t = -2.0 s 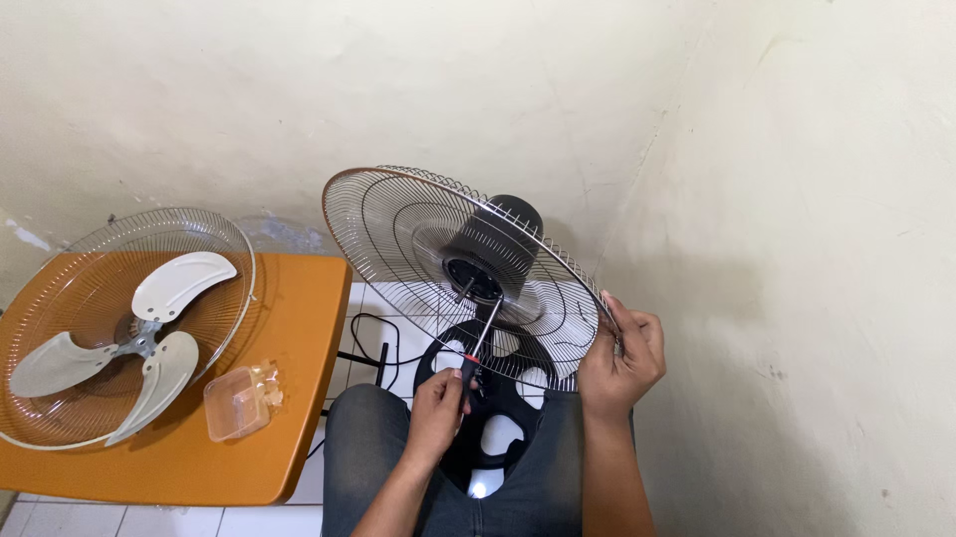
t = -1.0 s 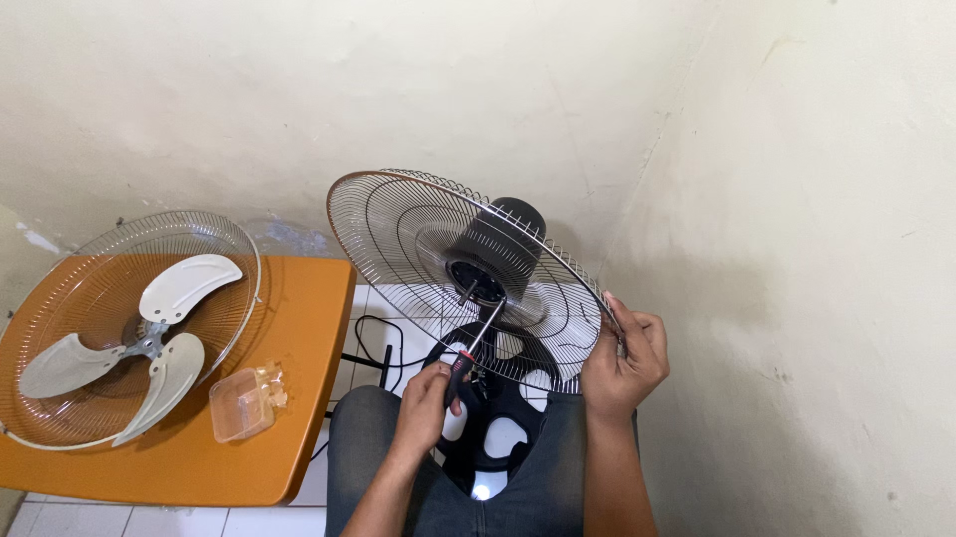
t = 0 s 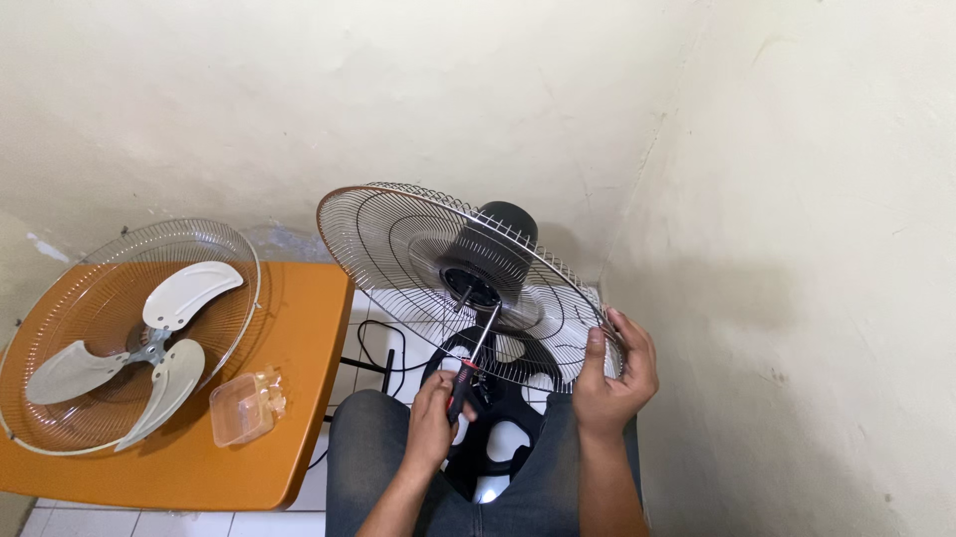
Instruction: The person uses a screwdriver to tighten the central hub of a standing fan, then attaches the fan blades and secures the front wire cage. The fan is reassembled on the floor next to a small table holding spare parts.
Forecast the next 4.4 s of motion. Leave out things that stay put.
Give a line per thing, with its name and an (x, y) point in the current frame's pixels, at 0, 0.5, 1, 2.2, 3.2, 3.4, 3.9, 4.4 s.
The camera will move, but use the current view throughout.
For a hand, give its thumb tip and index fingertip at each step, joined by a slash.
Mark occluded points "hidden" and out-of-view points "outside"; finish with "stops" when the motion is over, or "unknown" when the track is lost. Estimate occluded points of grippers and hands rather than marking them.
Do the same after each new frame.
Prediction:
red and black screwdriver: (469, 364) (463, 359) (468, 355) (487, 353) (458, 350) stops
left hand: (448, 382)/(468, 381) (439, 378)/(457, 368) (452, 374)/(456, 358) (479, 379)/(481, 365) (449, 375)/(444, 352) (456, 376)/(449, 353) (458, 381)/(452, 354) (464, 377)/(454, 353)
right hand: (596, 328)/(607, 314) (571, 335)/(604, 315) (553, 338)/(634, 321) (622, 311)/(676, 293) (597, 349)/(608, 356) (594, 345)/(611, 350) (587, 327)/(607, 316) (589, 312)/(607, 306)

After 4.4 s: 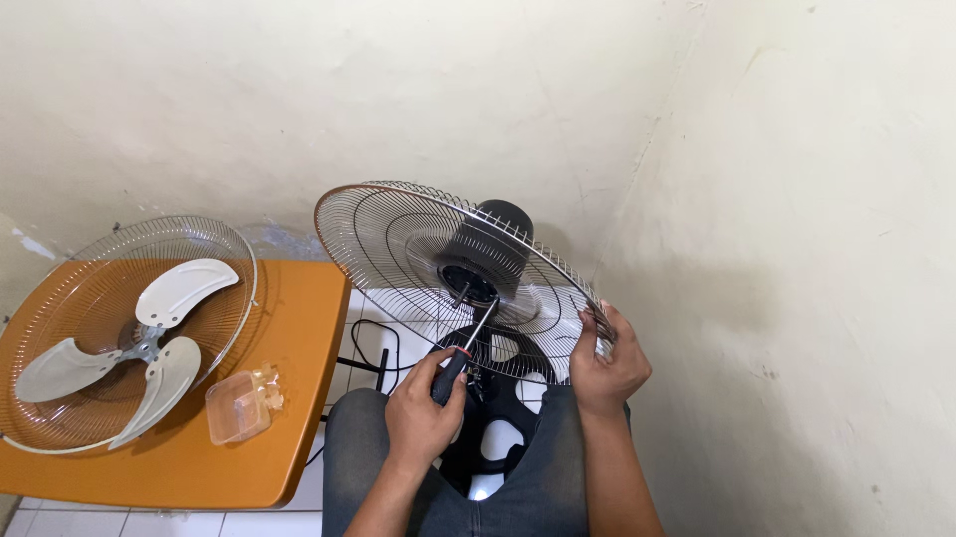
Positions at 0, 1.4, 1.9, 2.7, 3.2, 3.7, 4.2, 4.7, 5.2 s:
left hand: (462, 376)/(452, 351) (439, 368)/(425, 358) (445, 373)/(429, 354) (451, 385)/(436, 361) (456, 385)/(438, 364) (466, 383)/(448, 363) (465, 380)/(440, 351) (470, 391)/(463, 374) (464, 384)/(453, 364)

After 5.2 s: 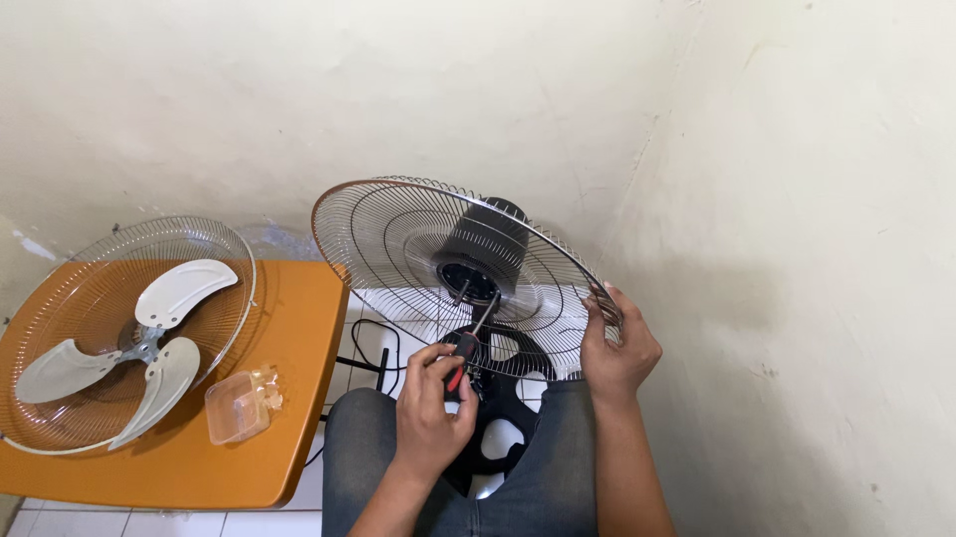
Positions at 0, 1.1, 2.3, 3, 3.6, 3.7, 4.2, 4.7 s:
left hand: (465, 379)/(454, 359) (454, 368)/(440, 351) (458, 378)/(433, 360) (447, 392)/(429, 368) (448, 394)/(428, 368) (453, 394)/(438, 374) (464, 405)/(443, 371) (470, 402)/(455, 404)
right hand: (595, 300)/(609, 287) (593, 301)/(609, 289) (517, 304)/(484, 297) (500, 300)/(463, 293) (505, 312)/(493, 300) stops

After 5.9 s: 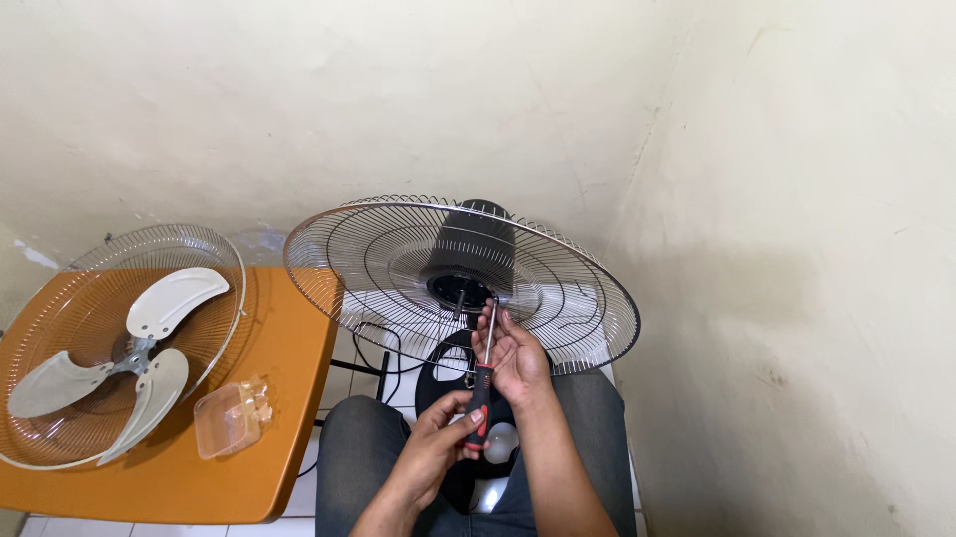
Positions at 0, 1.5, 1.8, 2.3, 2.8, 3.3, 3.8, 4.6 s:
left hand: (479, 408)/(484, 400) (478, 403)/(475, 383) (476, 395)/(491, 389) (479, 394)/(481, 382) (473, 386)/(481, 380) (469, 383)/(482, 382) (465, 385)/(481, 380) (464, 398)/(480, 393)

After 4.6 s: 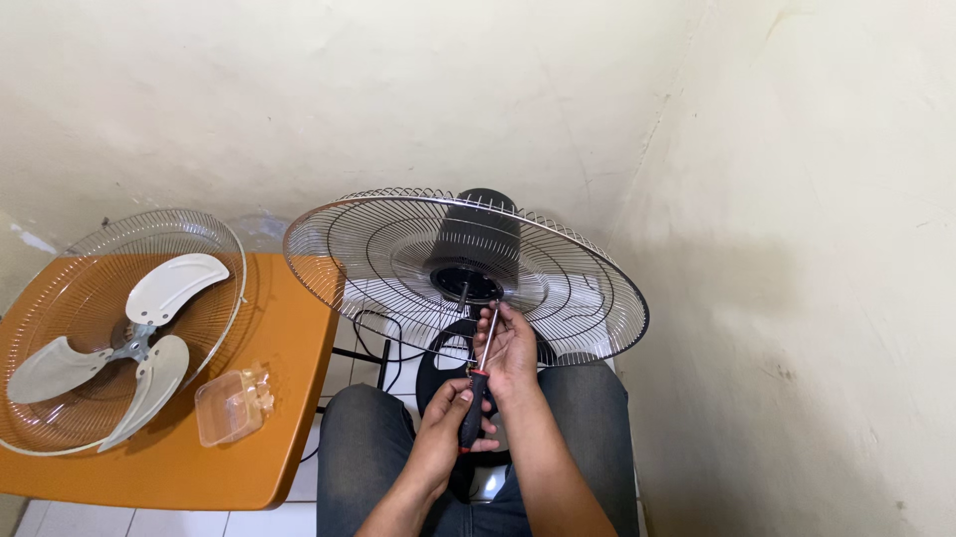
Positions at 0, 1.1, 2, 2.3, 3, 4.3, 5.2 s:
red and black screwdriver: (480, 374) (456, 368) (463, 368) (464, 367) stops
left hand: (467, 391)/(482, 387) (451, 387)/(454, 377) (460, 385)/(464, 376) (462, 386)/(466, 376) (455, 381)/(467, 376) (456, 368)/(465, 373) (472, 391)/(453, 371)
right hand: (506, 305)/(495, 307) (477, 306)/(468, 310) (476, 304)/(468, 311) (475, 306)/(468, 311) (474, 314)/(464, 303) (471, 321)/(460, 307) (458, 335)/(459, 339)

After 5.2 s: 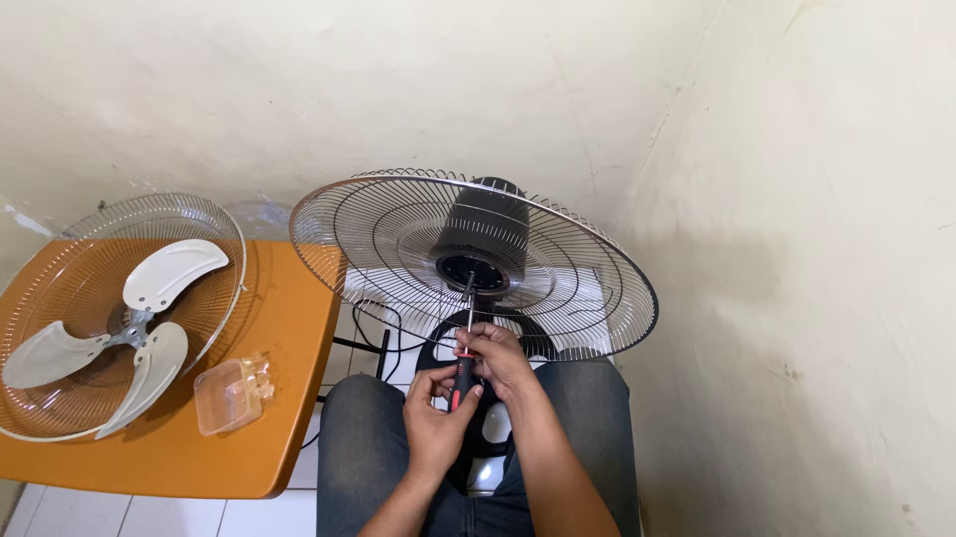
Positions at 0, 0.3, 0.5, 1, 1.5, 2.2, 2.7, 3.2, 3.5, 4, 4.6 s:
red and black screwdriver: (466, 357) (469, 356) (468, 355) (468, 356) (465, 355) (459, 350) (456, 351) (454, 349) (456, 345) (457, 348) (443, 339)
left hand: (475, 388)/(457, 368) (450, 387)/(479, 390) (467, 388)/(467, 392) (447, 380)/(480, 381) (479, 391)/(466, 377) (465, 381)/(456, 358) (452, 378)/(456, 356) (432, 375)/(452, 363) (458, 380)/(449, 351) (435, 377)/(456, 372) (440, 371)/(433, 342)

